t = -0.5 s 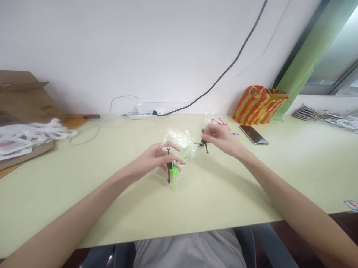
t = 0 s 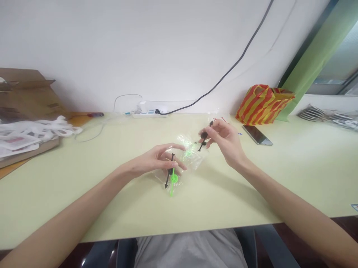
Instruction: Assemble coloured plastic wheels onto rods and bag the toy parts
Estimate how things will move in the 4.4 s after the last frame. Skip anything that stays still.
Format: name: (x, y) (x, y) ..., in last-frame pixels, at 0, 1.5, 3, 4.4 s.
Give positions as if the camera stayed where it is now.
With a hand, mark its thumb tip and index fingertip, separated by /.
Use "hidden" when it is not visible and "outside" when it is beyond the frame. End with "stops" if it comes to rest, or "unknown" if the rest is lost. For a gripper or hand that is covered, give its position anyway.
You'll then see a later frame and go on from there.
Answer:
clear plastic bag: (178, 165) (178, 171) (188, 156) (179, 159)
black rod with black wheel: (170, 171) (172, 173) (186, 172) (167, 170)
black rod with black wheel: (204, 136) (192, 157) (193, 169) (180, 165)
green rod with green wheel: (175, 179) (176, 180) (188, 168) (175, 174)
left hand: (180, 165)/(186, 152) (181, 154)/(188, 149) (188, 178)/(198, 156) (181, 166)/(185, 149)
right hand: (207, 126)/(214, 134) (192, 143)/(196, 155) (204, 146)/(195, 149) (219, 122)/(214, 127)

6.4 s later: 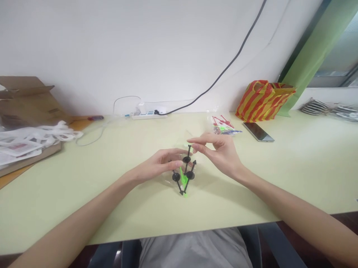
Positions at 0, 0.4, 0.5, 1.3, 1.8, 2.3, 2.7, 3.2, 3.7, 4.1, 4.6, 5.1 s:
clear plastic bag: (185, 165) (192, 157) (191, 158) (168, 146) (167, 149) (178, 168) (179, 169) (182, 176) (181, 181) (178, 181) stops
black rod with black wheel: (176, 177) (194, 170) (191, 174) (166, 160) (164, 164) (177, 186) (177, 185) (177, 190) (177, 196) (174, 195) (171, 195) (169, 197)
black rod with black wheel: (190, 175) (206, 162) (205, 166) (177, 156) (175, 158) (190, 176) (191, 177) (192, 184) (193, 189) (190, 188) (186, 191) (185, 194)
black rod with black wheel: (187, 159) (194, 157) (192, 158) (171, 150) (168, 156) (181, 174) (182, 174) (183, 180) (183, 185) (181, 184) (178, 186) (178, 187)
green rod with green wheel: (184, 179) (202, 168) (198, 172) (173, 159) (170, 162) (185, 183) (185, 183) (185, 190) (187, 196) (183, 195) (180, 195) (178, 198)
green rod with green wheel: (189, 152) (189, 152) (189, 152) (189, 152) (188, 146) (195, 134) (197, 137) (189, 150) (188, 154) (189, 160) (182, 162) (182, 161)
left hand: (185, 163)/(194, 153) (189, 171)/(199, 144) (189, 170)/(199, 148) (169, 139)/(166, 142) (171, 140)/(169, 138) (181, 150)/(184, 145) (185, 160)/(187, 146) (183, 152)/(190, 150) (186, 156)/(190, 153) (183, 150)/(187, 151) (185, 151)/(189, 152) (186, 154)/(192, 153)
right hand: (192, 144)/(188, 143) (205, 144)/(197, 149) (203, 146)/(196, 151) (202, 143)/(190, 137) (195, 147)/(196, 149) (207, 130)/(204, 134) (209, 131)/(205, 137) (195, 143)/(194, 149) (193, 145)/(192, 146) (189, 150)/(196, 146) (185, 152)/(191, 150) (185, 151)/(193, 150)

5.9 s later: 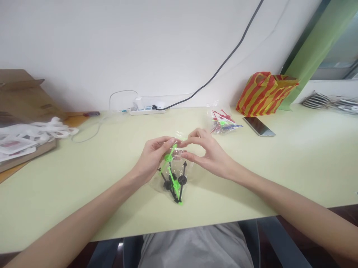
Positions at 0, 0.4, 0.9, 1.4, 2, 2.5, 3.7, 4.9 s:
clear plastic bag: (176, 168) (191, 150) (171, 139) (176, 142) (175, 146) (180, 156) (182, 160) (186, 153)
black rod with black wheel: (167, 185) hidden hidden hidden hidden (168, 173) (171, 174) (174, 171)
black rod with black wheel: (182, 179) (199, 161) (182, 142) (184, 152) (181, 154) (181, 168) (186, 171) (190, 167)
green rod with green wheel: (176, 185) (195, 169) (180, 148) (182, 159) (178, 162) (176, 174) (180, 177) (184, 173)
green rod with green wheel: (169, 157) (183, 143) (160, 136) (167, 142) (166, 144) (169, 155) (176, 151) (176, 149)
green rod with white wheel: (188, 139) (188, 139) (188, 139) (191, 138) (200, 124) (205, 125) (184, 145) (185, 159)
left hand: (177, 140)/(181, 143) (191, 165)/(192, 143) (182, 152)/(177, 143) (185, 161)/(184, 137) (171, 135)/(183, 138) (180, 145)/(186, 142) (185, 162)/(190, 143) (185, 162)/(189, 142)
right hand: (181, 155)/(180, 152) (197, 135)/(195, 139) (196, 142)/(190, 129) (194, 140)/(195, 142) (203, 126)/(201, 131) (216, 115)/(216, 131) (194, 137)/(203, 148) (196, 130)/(193, 122)

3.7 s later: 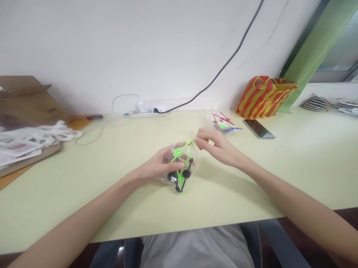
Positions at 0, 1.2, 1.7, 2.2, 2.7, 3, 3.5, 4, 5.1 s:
clear plastic bag: (182, 162) (186, 156) (189, 148) (193, 147) (194, 143) (184, 147) (186, 135) (186, 138) (202, 132)
black rod with black wheel: (172, 176) (175, 173) (188, 164) (196, 168) (194, 162) (179, 162) (184, 155) (189, 150) (194, 143)
black rod with black wheel: (186, 173) (191, 169) (198, 155) (204, 158) (202, 154) (191, 156) (198, 138) (198, 143) (205, 137)
green rod with green wheel: (181, 179) (185, 175) (194, 160) (201, 165) (199, 159) (186, 159) (190, 153) (193, 147) hidden
green rod with green wheel: (177, 153) (177, 151) (177, 149) (180, 154) (183, 149) (178, 146) (184, 143) (180, 140) (194, 128)
green rod with white wheel: (184, 147) (186, 161) (190, 155) (194, 157) (195, 151) (184, 152) hidden hidden hidden
left hand: (185, 164)/(190, 145) (186, 164)/(190, 145) (181, 151)/(188, 142) (189, 170)/(193, 146) (183, 151)/(179, 159) (171, 143)/(161, 155) (170, 141)/(174, 129) (175, 145)/(180, 133) (183, 155)/(185, 149)
right hand: (194, 140)/(203, 150) (196, 133)/(193, 125) (196, 133)/(192, 139) (204, 134)/(192, 129) (202, 129)/(192, 129) (193, 136)/(189, 135) (201, 129)/(196, 131) (200, 129)/(195, 136) (200, 128)/(199, 134)

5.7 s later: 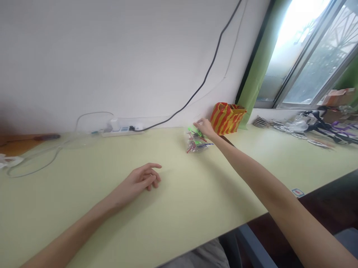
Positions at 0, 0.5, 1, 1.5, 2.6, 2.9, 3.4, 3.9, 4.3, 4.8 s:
left hand: (158, 174)/(162, 170) (159, 175)/(162, 170) (156, 172)/(148, 176) (127, 172)/(117, 173) (136, 177)/(130, 172) (138, 179)/(138, 175) (134, 182)/(136, 180) (135, 182)/(136, 180) (136, 181)/(135, 180) (139, 178)/(135, 179)
right hand: (194, 124)/(196, 125) (193, 130)/(199, 124) (202, 129)/(201, 127) (191, 166)/(192, 169) (195, 171)/(194, 166) (196, 170)/(196, 165) (196, 171)/(196, 166) (197, 170)/(196, 166) (195, 154)/(193, 158) (198, 142)/(195, 138)

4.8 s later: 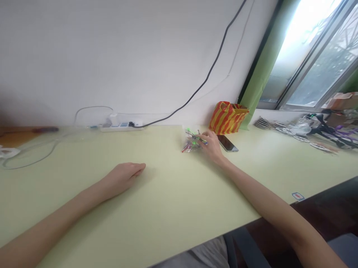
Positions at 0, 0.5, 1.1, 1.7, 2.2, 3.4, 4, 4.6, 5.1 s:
clear plastic bag: (194, 138) (191, 136) (162, 178) (165, 159) (161, 140) (136, 151) (152, 155) (131, 130) (111, 147)
left hand: (136, 175)/(132, 176) (136, 173)/(136, 176) (150, 169)/(156, 158) (155, 171)/(151, 152) (158, 177)/(152, 154) (139, 152)/(144, 158) (144, 154)/(142, 161) (135, 154)/(127, 140) (103, 152)/(95, 139)
right hand: (198, 141)/(195, 137) (199, 139)/(193, 139) (180, 157)/(184, 169) (178, 145)/(183, 150) (171, 118)/(177, 124) (172, 158)/(176, 154) (166, 166)/(173, 177) (175, 154)/(179, 163) (195, 144)/(194, 134)

